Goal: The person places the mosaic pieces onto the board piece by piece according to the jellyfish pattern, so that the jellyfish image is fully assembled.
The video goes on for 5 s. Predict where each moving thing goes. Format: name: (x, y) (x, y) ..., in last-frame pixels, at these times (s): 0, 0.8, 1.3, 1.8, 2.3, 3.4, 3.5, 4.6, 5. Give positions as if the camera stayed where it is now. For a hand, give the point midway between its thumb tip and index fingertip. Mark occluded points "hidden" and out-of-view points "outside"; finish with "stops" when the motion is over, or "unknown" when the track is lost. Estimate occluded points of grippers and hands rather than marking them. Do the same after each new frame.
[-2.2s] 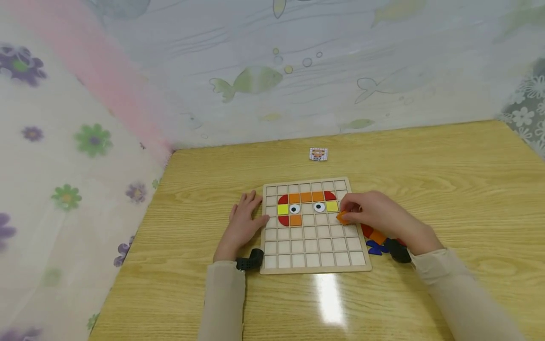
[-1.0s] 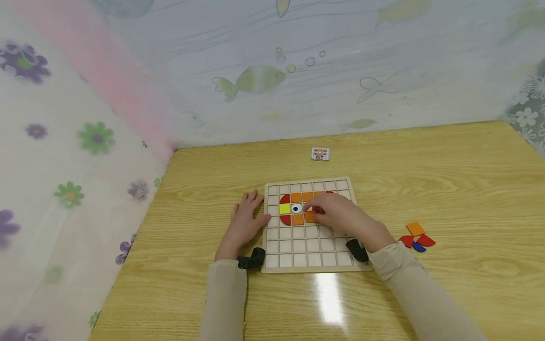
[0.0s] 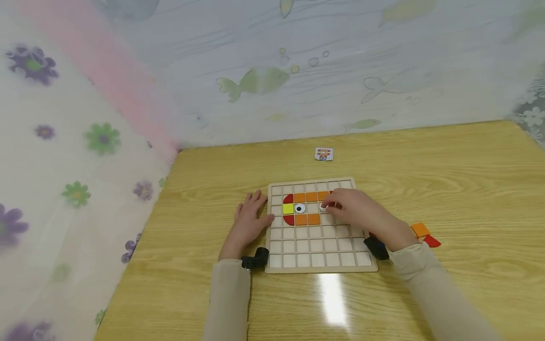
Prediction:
orange square tile: (420, 230) (420, 230) (420, 230) (417, 222) (410, 217) (347, 214) (342, 214) (327, 219) (327, 219)
right hand: (321, 210) (376, 209) (404, 219) (412, 223) (404, 217) (340, 210) (336, 210) (326, 217) (327, 215)

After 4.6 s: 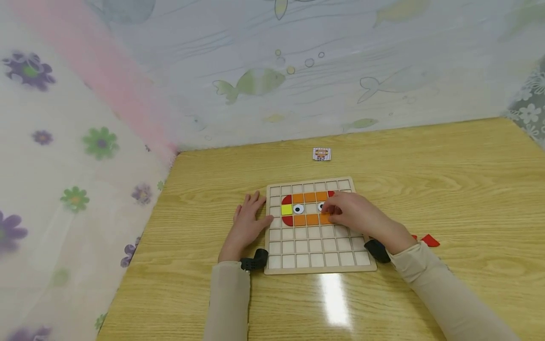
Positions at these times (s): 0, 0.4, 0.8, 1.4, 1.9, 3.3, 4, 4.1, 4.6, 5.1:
red quarter-circle tile: (371, 229) (371, 229) (371, 229) (371, 229) (372, 228) (351, 206) (342, 210) (341, 212) (338, 217) (338, 216)
right hand: (324, 217) (325, 216) (341, 209) (364, 221) (365, 228) (345, 206) (336, 208) (335, 208) (334, 213) (334, 218)

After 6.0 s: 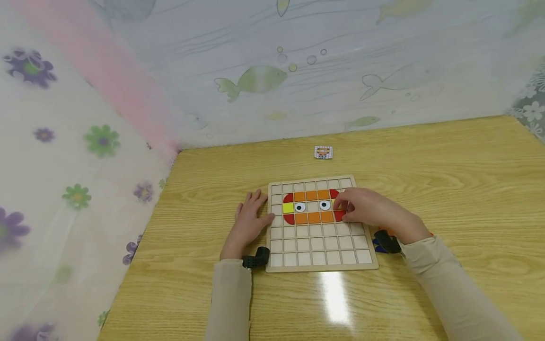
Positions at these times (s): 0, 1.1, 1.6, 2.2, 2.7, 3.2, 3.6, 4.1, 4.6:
orange square tile: (385, 229) (385, 229) (385, 229) (382, 223) (378, 222) (371, 215) (358, 215) (340, 219) (327, 220)
right hand: (336, 216) (364, 213) (380, 225) (378, 224) (373, 221) (361, 212) (350, 212) (333, 216) (321, 217)

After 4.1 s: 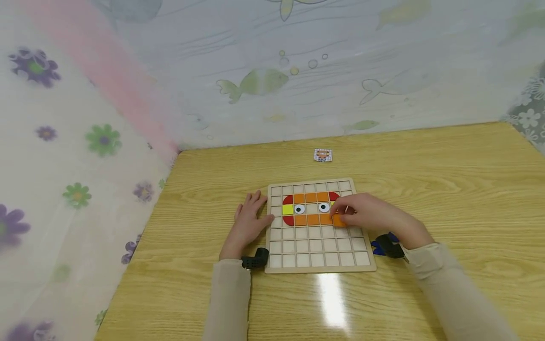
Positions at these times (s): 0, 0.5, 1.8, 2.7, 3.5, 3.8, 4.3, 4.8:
orange square tile: (339, 221) (326, 222) (315, 231) stops
red quarter-circle tile: (430, 243) (430, 243) (430, 243) (430, 243) (430, 243) (426, 244) (403, 234) (392, 225)
red quarter-circle tile: (409, 240) (409, 240) (409, 240) (409, 240) (409, 240) (409, 240) (389, 229) (381, 223)
right hand: (333, 218) (320, 218) (309, 228) (351, 216) (407, 231) (411, 246) (394, 239) (387, 231)

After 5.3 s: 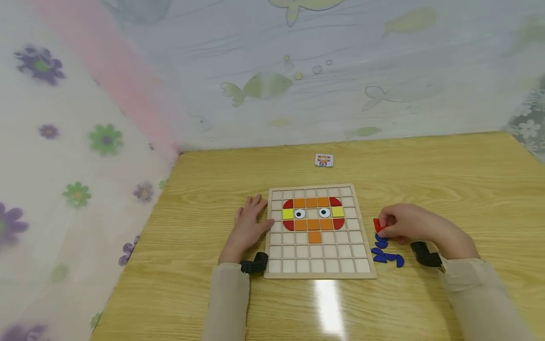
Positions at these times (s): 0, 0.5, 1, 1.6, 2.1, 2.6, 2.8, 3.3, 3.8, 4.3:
red quarter-circle tile: (381, 224) (359, 223) (333, 224) (308, 226) (305, 235) (306, 236) (306, 236) (308, 236) (311, 227) (311, 227)
right hand: (377, 232) (351, 223) (325, 223) (303, 225) (300, 232) (300, 232) (300, 232) (300, 232) (321, 218) (361, 213)

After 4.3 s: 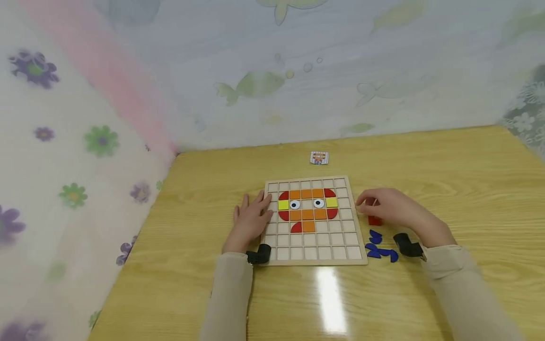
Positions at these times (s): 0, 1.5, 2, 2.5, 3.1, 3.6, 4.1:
red quarter-circle tile: (375, 220) (367, 213) (356, 204) (339, 214) (327, 216) (323, 218) (322, 219)
right hand: (354, 209) (357, 209) (347, 200) (331, 210) (320, 212) (317, 216) (316, 215)

